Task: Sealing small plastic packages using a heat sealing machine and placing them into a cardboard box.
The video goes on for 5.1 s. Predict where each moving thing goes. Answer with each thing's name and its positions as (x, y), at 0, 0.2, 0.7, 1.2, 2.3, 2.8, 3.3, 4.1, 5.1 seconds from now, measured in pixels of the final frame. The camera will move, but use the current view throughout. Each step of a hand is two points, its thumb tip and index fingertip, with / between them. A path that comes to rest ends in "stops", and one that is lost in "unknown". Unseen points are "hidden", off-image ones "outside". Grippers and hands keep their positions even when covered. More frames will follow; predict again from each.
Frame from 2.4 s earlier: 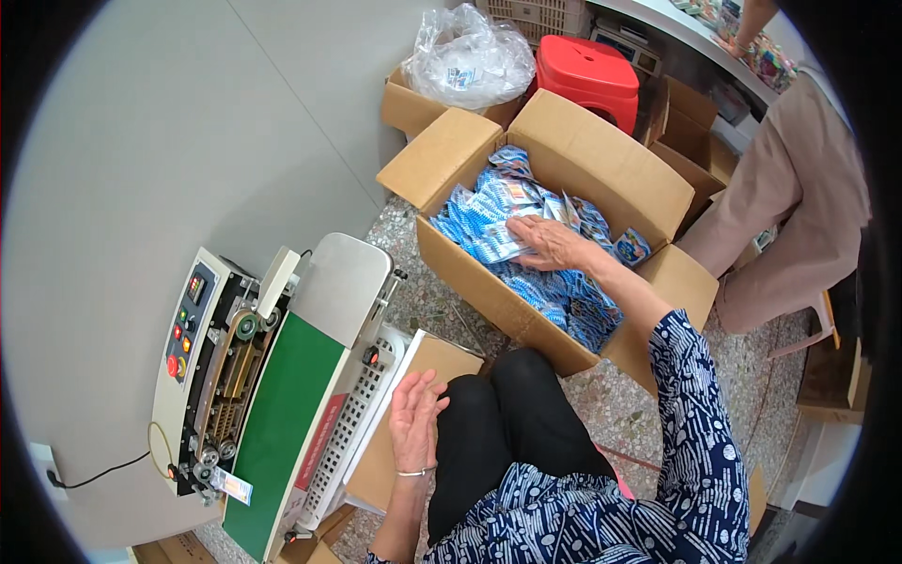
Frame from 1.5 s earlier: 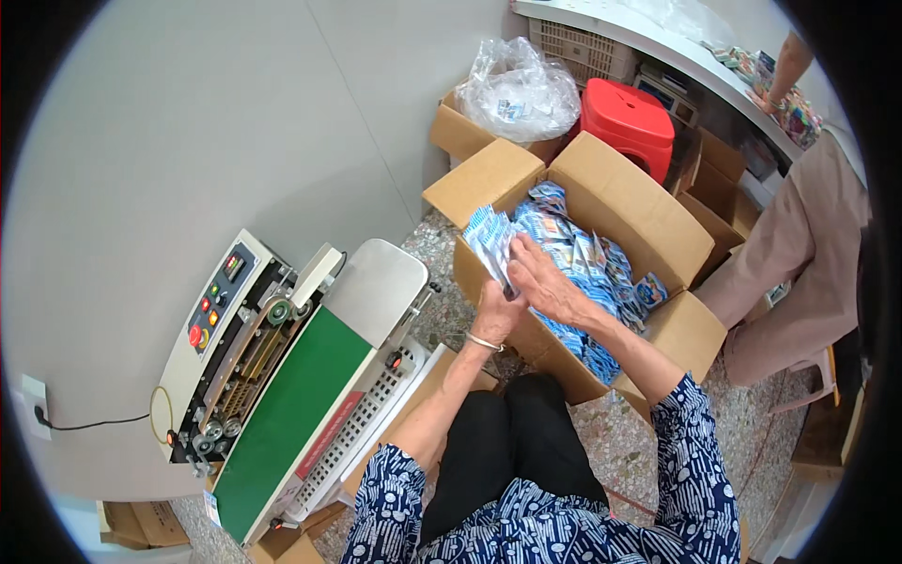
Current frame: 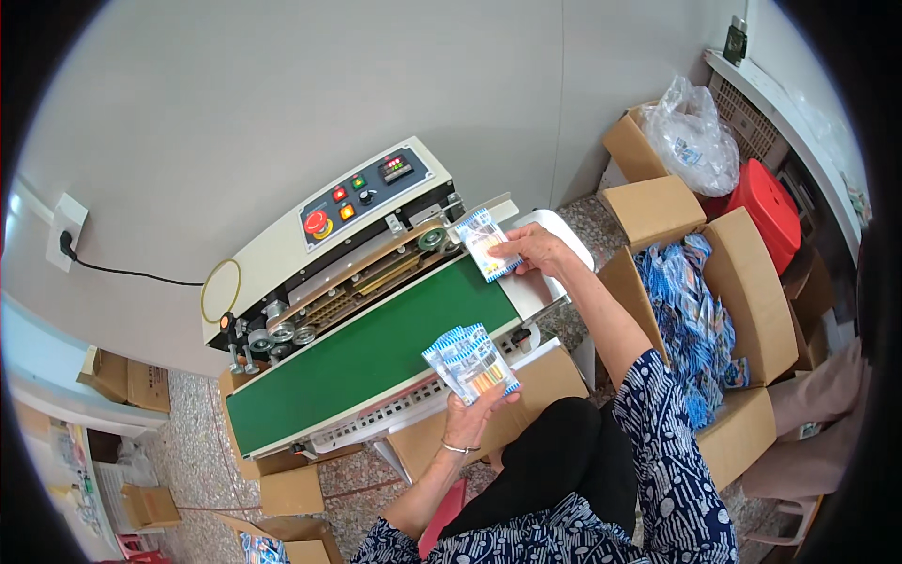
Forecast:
stack of blue-and-white plastic packets: (471, 365) (467, 368) (465, 345) (455, 314) (443, 354) (449, 328) (431, 322) (459, 341) (465, 257)
small blue-edged plastic packet: (486, 244) (476, 249) (427, 282) (356, 327) (356, 327) (356, 327) hidden hidden hidden
small blue-edged plastic packet: hidden hidden hidden (480, 304) (465, 258) (404, 291) (404, 291) (404, 291) hidden
small blue-edged plastic packet: hidden hidden hidden hidden (459, 351) (461, 324) (490, 262) (418, 288) (284, 369)
left hand: (499, 385)/(499, 368) (497, 389)/(496, 371) (495, 369)/(493, 352) (493, 336)/(487, 313) (471, 373)/(474, 363) (475, 346)/(477, 337) (464, 330)/(468, 320) (491, 355)/(498, 347) (569, 429)/(571, 409)
right hand: (490, 251)/(493, 251) (479, 256)/(483, 255) (436, 287)/(448, 278) (488, 307)/(488, 312) (464, 245)/(465, 251) (463, 267)/(483, 271) (489, 265)/(483, 266) (438, 280)/(464, 279) (467, 259)/(476, 247)

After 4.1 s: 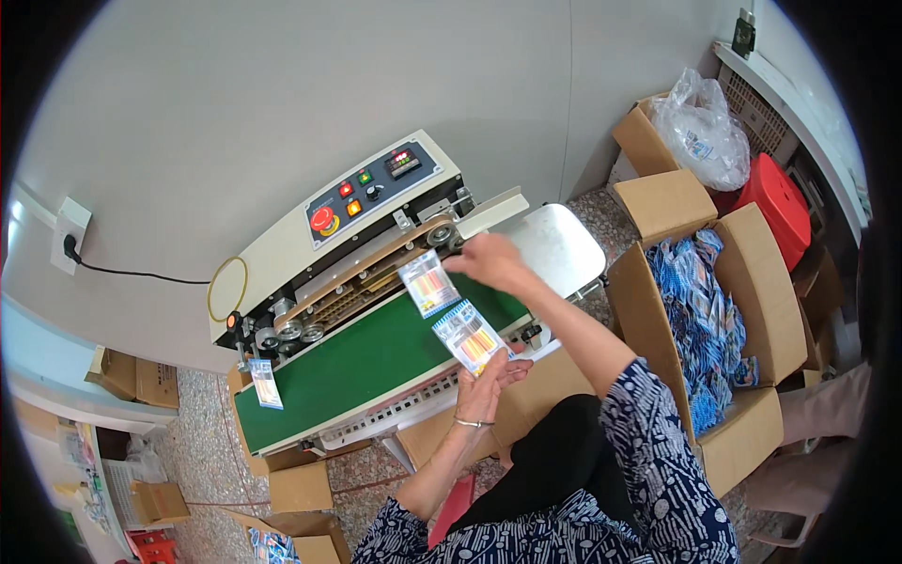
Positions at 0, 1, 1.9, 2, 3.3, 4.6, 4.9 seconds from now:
stack of blue-and-white plastic packets: (471, 338) (476, 253) (375, 348) (375, 348) hidden hidden hidden
small blue-edged plastic packet: (428, 283) (293, 366) hidden hidden hidden hidden hidden
bunch of blue plastic packets: hidden hidden (696, 273) (696, 273) (692, 273) (744, 254) (700, 427)
left hand: (502, 352)/(509, 344) (579, 427)/(581, 406) (580, 433)/(586, 412) (582, 434)/(590, 412) (580, 432)/(589, 411) (630, 373)/(632, 338) (651, 389)/(654, 347)
right hand: (449, 275)/(475, 274) (478, 254)/(487, 242) (695, 281)/(708, 276) (687, 284)/(703, 277) (674, 277)/(692, 262) (737, 246)/(737, 249) (669, 387)/(671, 383)

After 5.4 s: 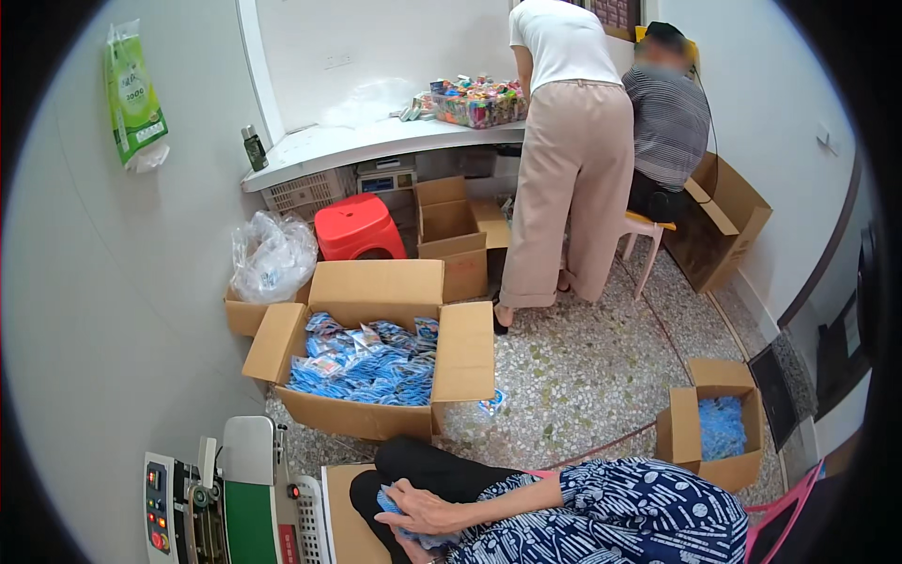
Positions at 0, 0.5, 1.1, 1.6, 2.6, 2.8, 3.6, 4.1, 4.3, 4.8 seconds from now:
bunch of blue plastic packets: (416, 519) (448, 506) (418, 503) stops
plastic packet with yellow contents: hidden hidden (446, 518) (434, 517) (415, 508) (409, 475) (395, 484) (343, 468) (312, 456) (247, 464)
blue cartoon-printed packet: hidden hidden hidden hidden hidden (439, 532) (364, 503) (329, 500) (313, 498) (312, 508)
left hand: (391, 510)/(397, 494) (438, 511)/(429, 497) (400, 544)/(381, 535) (425, 527)/(421, 521) (413, 513)/(394, 504) (420, 539)/(399, 525) (368, 509)/(365, 498) (343, 502)/(330, 493) (323, 497)/(309, 489) (325, 510)/(314, 504)
right hand: (384, 517)/(392, 499) (439, 502)/(424, 477) (433, 467)/(426, 462) (439, 494)/(424, 480) (432, 519)/(431, 516) (427, 484)/(426, 486) (411, 496)/(404, 494) (365, 475)/(358, 474) (338, 460)/(336, 462) (265, 469)/(269, 471)

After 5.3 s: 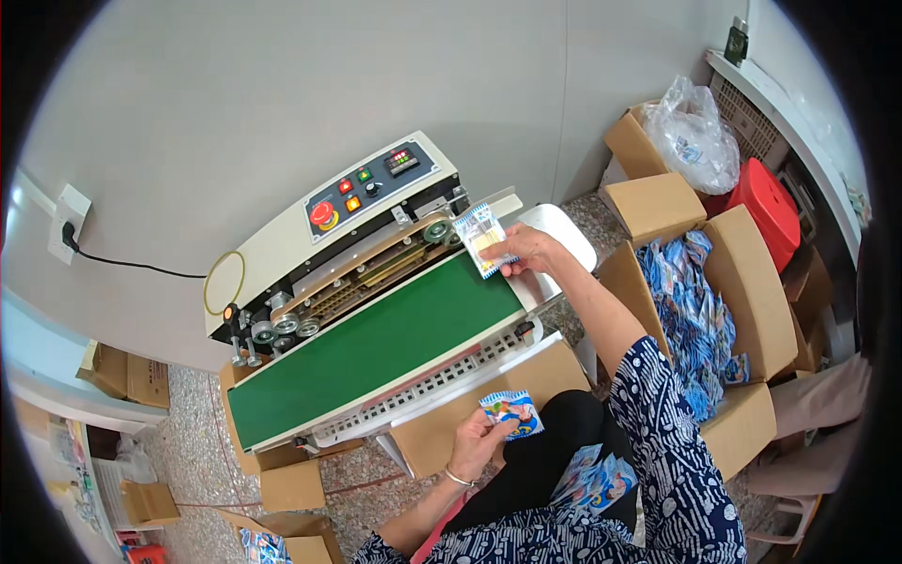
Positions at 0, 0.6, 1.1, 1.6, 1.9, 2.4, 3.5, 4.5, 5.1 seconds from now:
plastic packet with yellow contents: (485, 240) (420, 282) (263, 386) (263, 386) (263, 386) (263, 386) hidden hidden hidden
blue cartoon-printed packet: (512, 415) (499, 380) (482, 293) (480, 241) (471, 251) (402, 287) (402, 287) hidden hidden
small blue-edged plastic packet: hidden hidden hidden hidden hidden hidden (592, 416) (576, 295) (478, 243)
small blue-edged plastic packet: hidden hidden hidden hidden hidden hidden hidden (568, 425) (535, 423)
small blue-edged plastic packet: hidden hidden hidden hidden hidden hidden hidden (558, 424) (531, 424)
left hand: (513, 422)/(514, 406) (502, 391)/(500, 373) (478, 306)/(477, 292) (497, 401)/(487, 381) (502, 409)/(489, 388) (521, 420)/(518, 401) (570, 397)/(574, 398) (542, 418)/(551, 407) (529, 417)/(530, 399)
right hand: (481, 257)/(487, 254) (434, 277)/(463, 266) (493, 310)/(483, 301) (484, 248)/(486, 246) (471, 258)/(473, 255) (487, 263)/(511, 251) (604, 426)/(596, 402) (578, 306)/(569, 303) (482, 251)/(486, 255)

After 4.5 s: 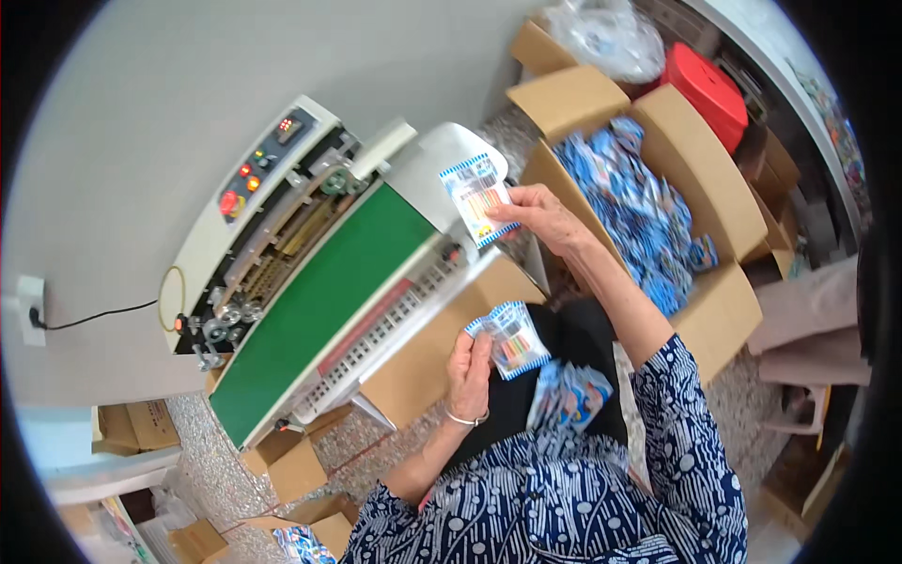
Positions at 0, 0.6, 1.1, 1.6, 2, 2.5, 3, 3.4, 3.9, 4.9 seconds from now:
small blue-edged plastic packet: (479, 200) (378, 179) (326, 235) (326, 235) (326, 235) (326, 235) hidden hidden hidden hidden
small blue-edged plastic packet: (513, 338) (476, 343) (413, 278) (394, 231) (387, 207) (363, 194) (347, 201) (354, 203) (365, 180) (222, 340)
small blue-edged plastic packet: (506, 340) (472, 344) (406, 281) (375, 252) (357, 252) (390, 289) (383, 241) (390, 282) (389, 247) (390, 180)
left hand: (486, 337)/(494, 323) (472, 339)/(471, 319) (403, 278)/(399, 261) (375, 245)/(370, 230) (352, 253)/(348, 238) (384, 287)/(379, 269) (369, 240)/(371, 227) (376, 278)/(375, 265) unknown
right hand: (490, 212)/(483, 212) (388, 186)/(395, 189) (367, 204)/(382, 210) (407, 230)/(399, 239) (396, 208)/(394, 215) (368, 194)/(374, 199) (392, 198)/(407, 209) (373, 206)/(378, 210) (389, 191)/(392, 194) (398, 189)/(398, 193)

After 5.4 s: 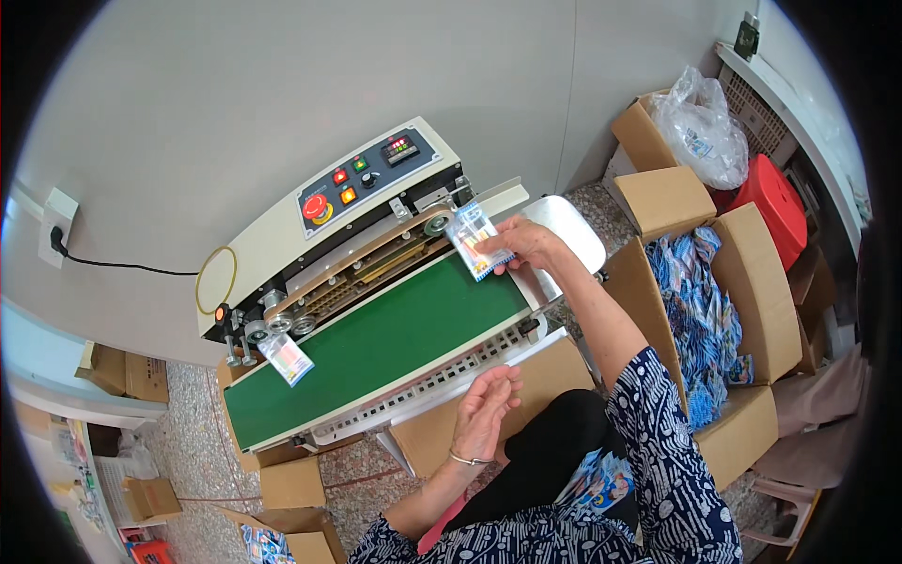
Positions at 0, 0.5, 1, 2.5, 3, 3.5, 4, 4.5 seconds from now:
small blue-edged plastic packet: (478, 241) (408, 286) (408, 286) hidden hidden hidden hidden hidden
small blue-edged plastic packet: hidden hidden hidden (535, 308) (489, 238) (429, 276) (357, 320) (357, 320)
small blue-edged plastic packet: hidden hidden hidden (505, 347) (469, 359) (473, 341) (500, 250) (450, 262)
left hand: (503, 387)/(507, 370) (528, 417)/(531, 402) (571, 479)/(570, 465) (508, 352)/(508, 332) (466, 361)/(464, 344) (460, 339)/(461, 324) (462, 315)/(468, 302) (500, 374)/(501, 355)
right hand: (475, 248)/(482, 250) (454, 276)/(475, 257) (660, 401)/(656, 397) (549, 317)/(534, 315) (498, 241)/(498, 252) (451, 262)/(469, 271) (499, 261)/(496, 263) (452, 267)/(457, 270)

